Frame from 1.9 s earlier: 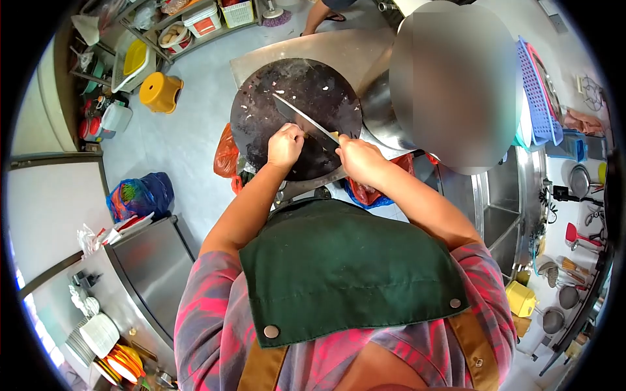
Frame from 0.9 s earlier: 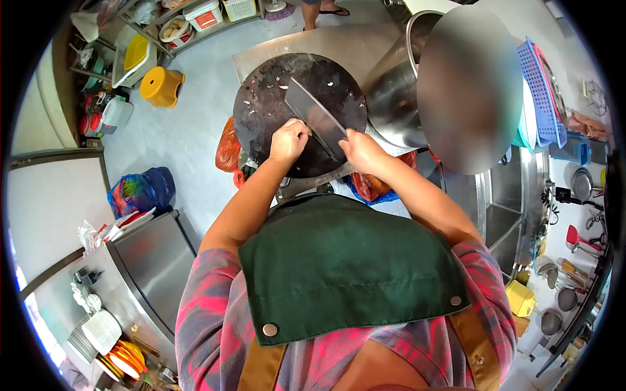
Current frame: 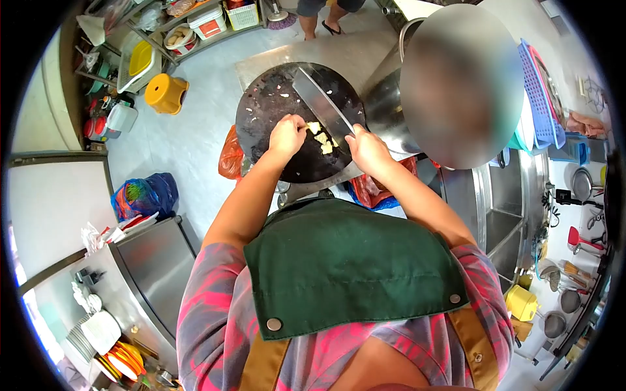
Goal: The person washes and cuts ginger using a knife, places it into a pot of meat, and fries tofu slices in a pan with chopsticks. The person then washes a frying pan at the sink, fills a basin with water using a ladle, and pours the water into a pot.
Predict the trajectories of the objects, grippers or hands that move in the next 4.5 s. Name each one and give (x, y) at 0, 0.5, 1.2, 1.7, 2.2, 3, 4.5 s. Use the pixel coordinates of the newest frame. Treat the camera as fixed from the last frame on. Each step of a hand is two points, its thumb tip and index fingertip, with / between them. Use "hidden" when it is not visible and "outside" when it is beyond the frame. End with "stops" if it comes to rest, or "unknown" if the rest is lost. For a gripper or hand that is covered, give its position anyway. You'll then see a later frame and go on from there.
steel cleaver with wooden handle: (325, 106) (294, 120) (306, 118) (311, 109) (326, 104) (363, 140) (515, 106)
ginger pieces: (317, 134) (315, 128) (313, 142) (320, 141) (319, 134) (331, 130) hidden
left hand: (302, 130)/(302, 124) (302, 145)/(301, 146) (305, 147)/(305, 149) (309, 131)/(309, 132) (310, 148)/(304, 135) (335, 145)/(326, 115) (500, 62)/(489, 56)
right hand: (349, 137)/(356, 136) (325, 148)/(328, 144) (333, 147)/(339, 144) (334, 136)/(340, 136) (346, 133)/(352, 132) (373, 165)/(371, 166) (528, 155)/(534, 153)

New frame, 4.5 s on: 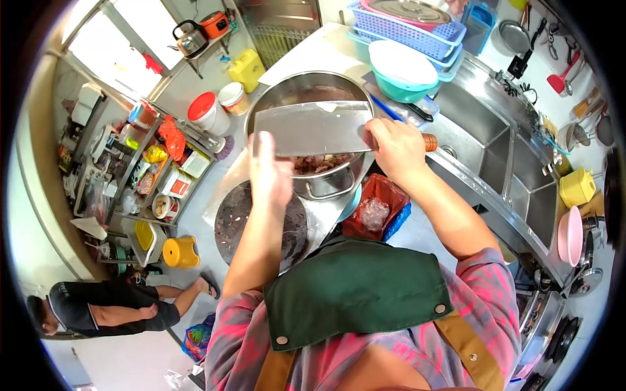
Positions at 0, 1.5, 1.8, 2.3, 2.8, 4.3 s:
round wooden stool: hidden (464, 342) (449, 344) outside outside hidden
left hand: (261, 134)/(270, 125) (350, 200)/(345, 194) (387, 231)/(380, 220) (446, 302)/(447, 292) (472, 310)/(471, 306) outside
right hand: (378, 137)/(374, 134) (441, 269)/(441, 272) (446, 357)/(441, 365) outside outside unknown

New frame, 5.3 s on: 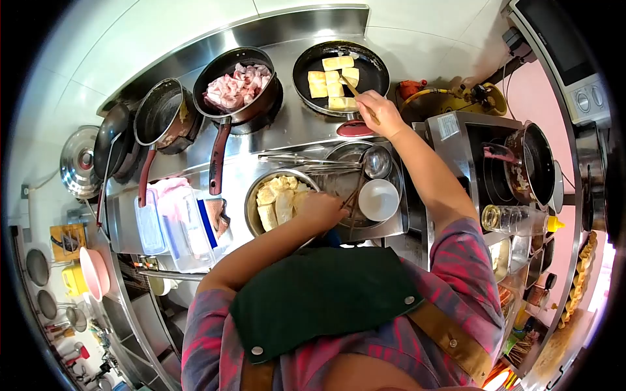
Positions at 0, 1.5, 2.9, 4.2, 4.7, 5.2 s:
pair of wooden chopsticks: (358, 97) (290, 89) (322, 77) (278, 156) (299, 89) (291, 68)
fried tofu slice: (317, 84) (317, 84) (317, 84) (317, 84) (317, 84) (301, 65)
fried tofu slice: (334, 84) (300, 78) (305, 88) (254, 164) stops
left hand: (343, 213)/(335, 209) (189, 252)/(187, 248) (193, 253)/(192, 248) stops
right hand: (360, 104)/(360, 102) (290, 90)/(288, 89) (330, 64)/(327, 71) (300, 134)/(288, 145) (296, 85)/(295, 85) (296, 60)/(293, 63)

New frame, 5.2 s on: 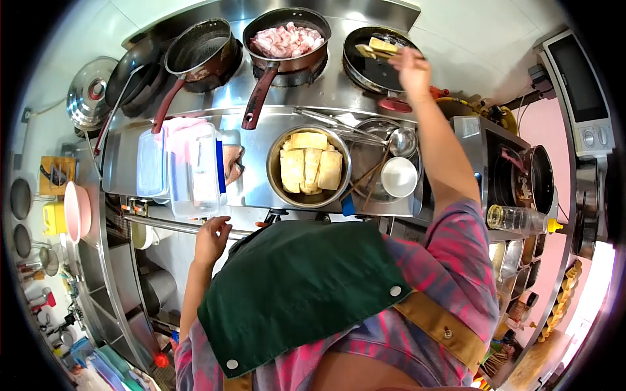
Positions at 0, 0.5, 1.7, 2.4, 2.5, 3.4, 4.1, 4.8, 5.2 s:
pair of wooden chopsticks: (394, 56) (359, 155) (403, 52) (417, 39) (421, 85) (439, 329) outside outside outside
steel bowl of fried tofu: (308, 167) (308, 167) (308, 167) (308, 167) (308, 167) (335, 199) outside outside outside
fried tofu slice: (383, 44) (383, 44) (383, 44) (379, 32) (367, 71) hidden hidden hidden hidden
fried tofu slice: (366, 51) hidden (312, 169) (312, 169) (312, 169) hidden hidden hidden hidden
left hand: (228, 227)/(227, 221) (233, 223)/(232, 215) (231, 219)/(230, 211) (236, 221)/(234, 215) (259, 209)/(256, 203) (307, 242)/(309, 237) outside outside (430, 358)/(433, 353)
right hand: (403, 51)/(396, 52) (351, 154)/(344, 157) (404, 45)/(400, 46) (437, 45)/(424, 43) (450, 87)/(433, 86) (450, 332)/(442, 324) outside outside outside

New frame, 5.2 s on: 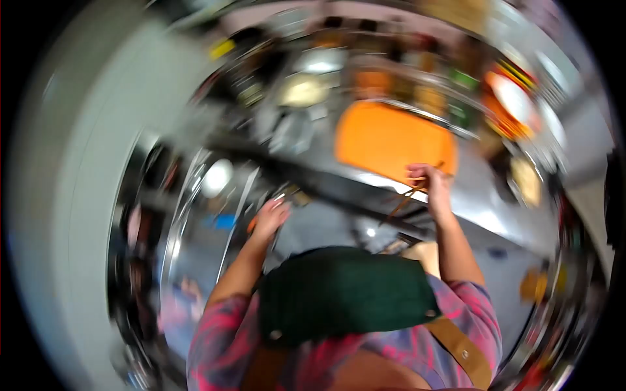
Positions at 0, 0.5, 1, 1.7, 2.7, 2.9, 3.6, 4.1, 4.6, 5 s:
pair of wooden chopsticks: (409, 195) (141, 261) hidden hidden hidden hidden hidden hidden hidden hidden
black frying pan with short red handle: (159, 168) (159, 168) (106, 182) (116, 166) outside outside outside outside outside outside
left hand: (283, 208)/(283, 202) (147, 298)/(146, 295) (116, 192)/(123, 189) (101, 195)/(104, 191) unknown
right hand: (427, 167)/(414, 174) (152, 277)/(151, 275) (146, 211)/(142, 213) (158, 184)/(156, 185) outside outside outside unknown

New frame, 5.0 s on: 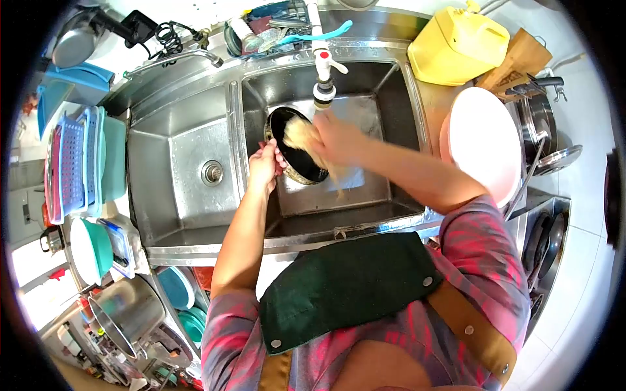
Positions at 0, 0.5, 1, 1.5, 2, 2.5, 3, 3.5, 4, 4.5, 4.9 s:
black frying pan with short red handle: (297, 146) (316, 133) (325, 128) (336, 126) (339, 143) (335, 145) (306, 171) (284, 200) (261, 227) (218, 240) (354, 213)
yellow mesh dishcloth: (305, 138) (314, 178) (314, 174) (310, 160) (315, 163) (303, 140) (365, 167) (329, 3) (281, 16) stops
left hand: (275, 139)/(277, 151) (287, 141)/(286, 150) (298, 137)/(298, 147) (310, 134)/(308, 144) (316, 149)/(316, 161) (309, 151)/(309, 162) (289, 178)/(279, 171) (258, 236)/(240, 219) (236, 267)/(216, 260) (172, 245)/(156, 228) (213, 190)/(217, 205)
right hand: (313, 139)/(319, 125) (314, 172)/(318, 172) (313, 165)/(315, 165) (313, 157)/(313, 158) (315, 158)/(317, 160) (312, 139)/(306, 136) (369, 170)/(369, 163) outside (343, 61)/(343, 70) (340, 58)/(331, 59) (437, 252)/(439, 245)

